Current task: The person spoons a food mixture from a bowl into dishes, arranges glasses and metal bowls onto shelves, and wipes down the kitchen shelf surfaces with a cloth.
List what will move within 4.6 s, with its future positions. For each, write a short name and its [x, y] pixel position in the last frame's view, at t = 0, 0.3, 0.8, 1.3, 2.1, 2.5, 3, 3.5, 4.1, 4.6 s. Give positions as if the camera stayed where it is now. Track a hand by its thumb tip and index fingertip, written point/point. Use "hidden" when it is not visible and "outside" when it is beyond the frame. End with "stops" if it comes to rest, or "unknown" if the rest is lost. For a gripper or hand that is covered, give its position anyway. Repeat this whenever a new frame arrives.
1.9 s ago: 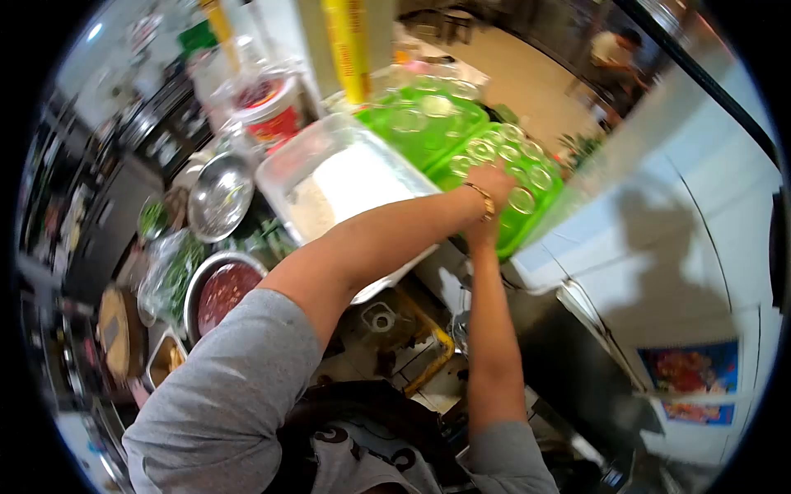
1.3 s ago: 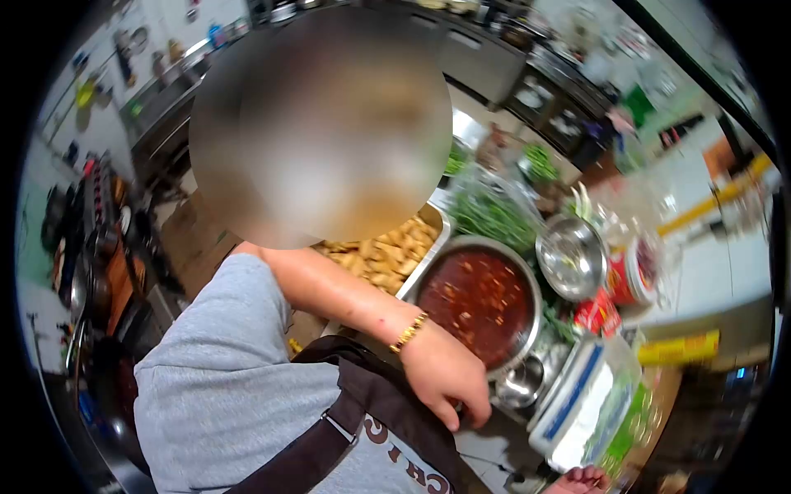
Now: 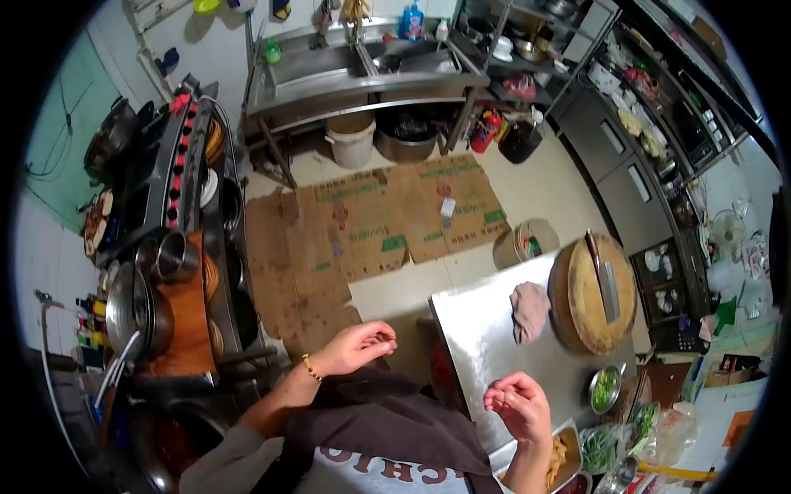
clear ribbed mug: hidden hidden outside outside outside [535, 3] outside [566, 11] [541, 117] [495, 154]
clear ribbed mug: hidden hidden outside outside outside outside outside [554, 2] [552, 134] [486, 175]
clear ribbed mug: hidden hidden hidden hidden outside outside outside outside [511, 50] [517, 106]
left hand: [390, 347]/[392, 346] [358, 230]/[364, 236] [391, 114]/[393, 124] [430, 51]/[433, 54] outside outside outside outside [506, 43]/[506, 42] [519, 101]/[519, 105]
right hand: [509, 390]/[505, 383] [457, 234]/[451, 232] [495, 119]/[493, 118] [518, 44]/[517, 45] outside outside outside [567, 6]/[567, 11] [545, 123]/[544, 127] [493, 165]/[486, 164]

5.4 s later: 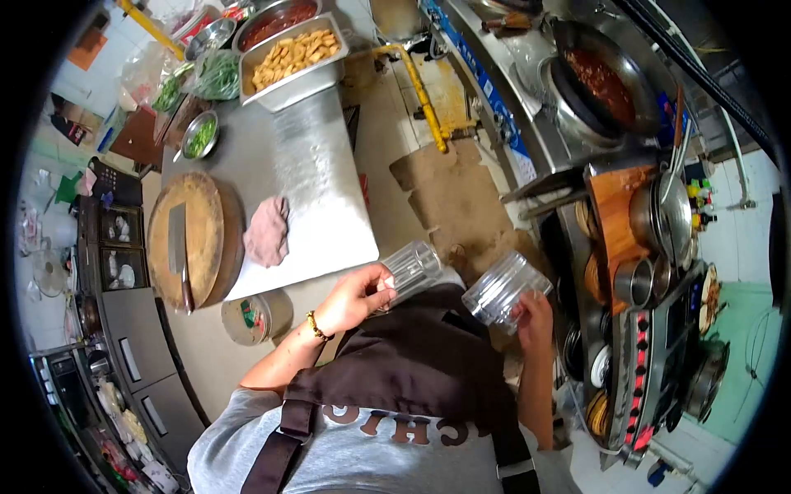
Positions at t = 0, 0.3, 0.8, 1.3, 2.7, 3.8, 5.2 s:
clear ribbed mug: [499, 291] [518, 187] [445, 50] outside outside outside outside
clear ribbed mug: [522, 277] [545, 171] [444, 26] outside outside stops
clear ribbed mug: [410, 269] [456, 144] [368, 18] [281, 2] outside outside outside
left hand: [393, 294]/[388, 291] [451, 167]/[445, 163] [341, 16]/[337, 30] [271, 0]/[274, 12] outside outside outside
right hand: [521, 295]/[526, 300] [537, 193]/[544, 192] [448, 39]/[456, 35] outside outside outside outside

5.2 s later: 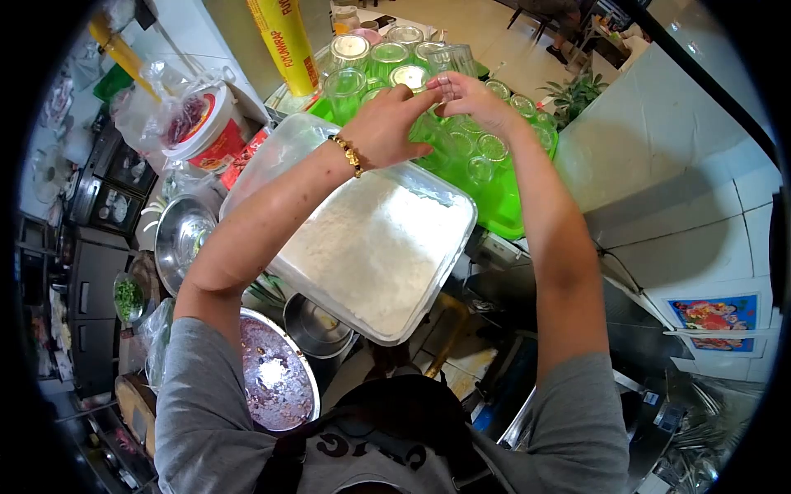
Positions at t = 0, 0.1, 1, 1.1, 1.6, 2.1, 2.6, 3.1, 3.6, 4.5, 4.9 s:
clear ribbed mug: [420, 123] [424, 123] [431, 137] [434, 133] [428, 131] [422, 129] hidden hidden hidden hidden hidden
clear ribbed mug: [452, 65] [454, 65] [480, 63] [482, 64] [476, 70] [458, 76] hidden hidden hidden hidden hidden
left hand: [423, 147]/[440, 94] [426, 144]/[444, 91] [427, 132]/[468, 104] [424, 126]/[466, 98] [412, 119]/[460, 100] [403, 117]/[452, 101] [376, 200]/[405, 161] outside outside outside outside
right hand: [442, 107]/[429, 85] [447, 105]/[431, 86] [502, 61]/[497, 83] [506, 64]/[498, 83] [474, 77]/[466, 91] [453, 107]/[449, 111] [490, 95]/[493, 81] [307, 472]/[296, 466] outside outside outside

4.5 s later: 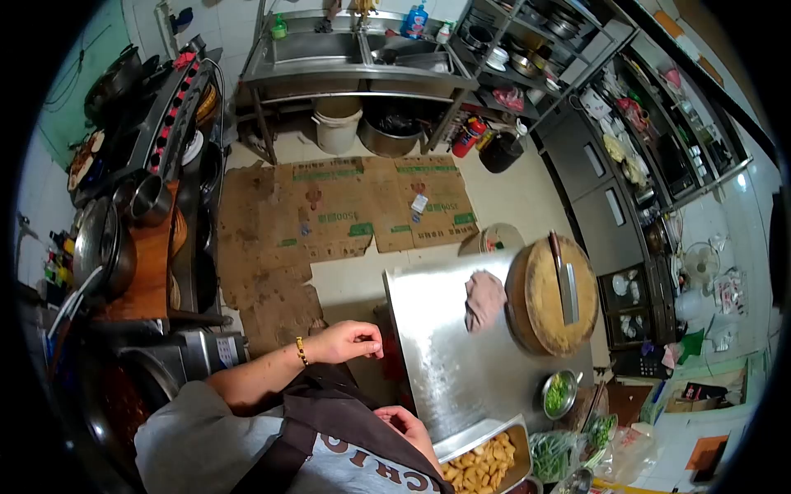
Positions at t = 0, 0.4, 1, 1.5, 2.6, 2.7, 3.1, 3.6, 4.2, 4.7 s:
pink cloth: [484, 300] [484, 300] [487, 293] [468, 106] [550, 30] stops
left hand: [379, 348]/[377, 352] [299, 225]/[305, 230] [356, 107]/[356, 113] [432, 85]/[431, 88] [536, 20]/[534, 13] [535, 19]/[532, 15] [536, 18]/[532, 13] [531, 16]/[528, 11] [536, 35]/[537, 33] [483, 42]/[482, 43]
right hand: [382, 422]/[376, 414] [342, 272]/[337, 275] [475, 296]/[500, 302] [470, 107]/[467, 107] [550, 35]/[552, 30] [553, 34]/[552, 29] [551, 17]/[551, 14] [560, 18]/[557, 16] [492, 39]/[494, 39] [499, 37]/[499, 39]

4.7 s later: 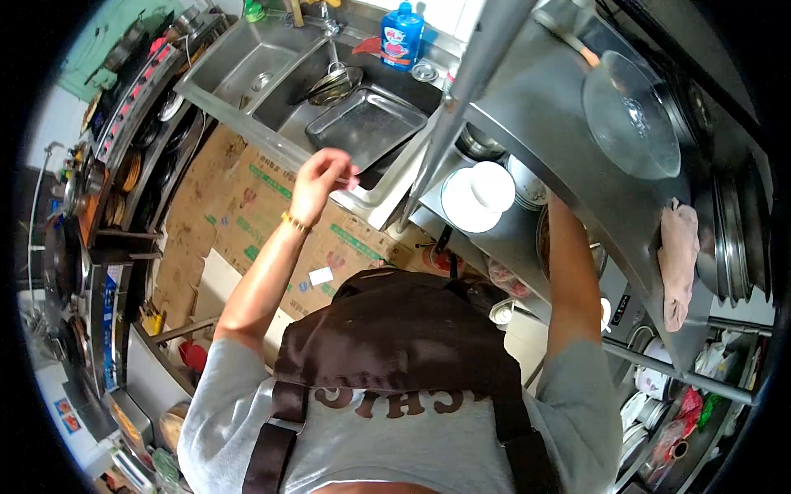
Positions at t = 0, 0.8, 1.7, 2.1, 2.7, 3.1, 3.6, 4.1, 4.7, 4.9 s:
shallow dark steel bowl: hidden [563, 338] [690, 184] [688, 177] stops
stack of small steel bowls: hidden hidden hidden hidden [353, 67] [345, 89] [317, 148] [294, 167] [486, 341] [532, 396]
small steel bowl: [699, 110] [699, 110] [699, 110] [699, 110] [701, 105] [731, 88] [415, 216] [330, 144] [530, 398] [550, 417]
left hand: [341, 160]/[347, 159] [477, 124]/[468, 125] [454, 121]/[452, 125] [451, 126]/[450, 129] [357, 85]/[371, 74] [335, 102]/[340, 103] [296, 160]/[305, 166] [283, 181]/[293, 172] [493, 365]/[514, 340] [543, 411]/[557, 395]
right hand: [556, 149]/[557, 153] [590, 370]/[599, 361] [708, 228]/[703, 230] [724, 163]/[731, 163] [711, 108]/[710, 112] [738, 118]/[742, 120] [449, 281]/[455, 263] [331, 186]/[343, 180] [511, 422]/[522, 417] [545, 462]/[577, 447]

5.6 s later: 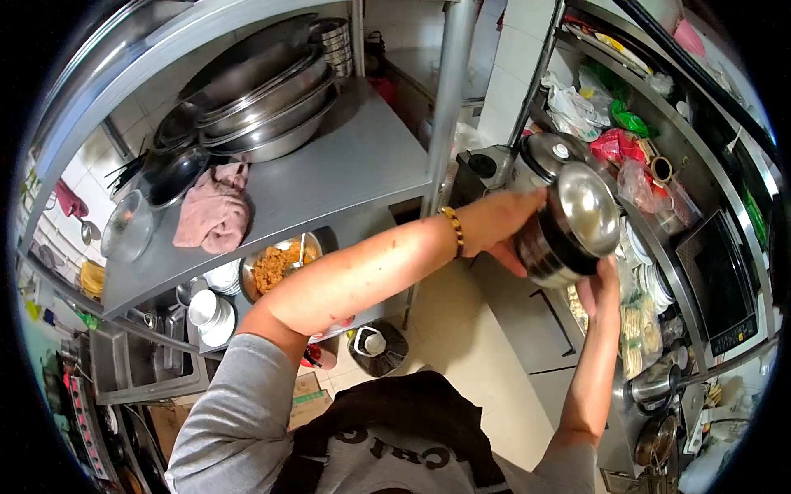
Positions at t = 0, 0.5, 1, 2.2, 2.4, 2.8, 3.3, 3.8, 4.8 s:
stack of small steel bowls: [559, 241] [531, 138] [435, 27] [352, 58] hidden hidden hidden hidden hidden
small steel bowl: [585, 210] [539, 120] hidden hidden hidden hidden hidden hidden hidden
large dark steel basin: [247, 67] [247, 67] [247, 67] [247, 67] [247, 67] [247, 67] [267, 70] [250, 68] [124, 196]
left hand: [547, 190]/[550, 222] [526, 112]/[516, 124] [541, 137]/[537, 111] [356, 53]/[342, 46] [359, 40]/[346, 39] [357, 42]/[346, 39] [288, 62]/[282, 48] [212, 90]/[200, 67] [92, 270]/[78, 267]
right hand: [603, 258]/[594, 222] [566, 121]/[531, 127] [459, 21]/[448, 26] outside/[343, 1] [359, 2]/[350, 4] [333, 31]/[340, 15] [352, 31]/[355, 16] [427, 48]/[419, 33] [255, 110]/[275, 79]

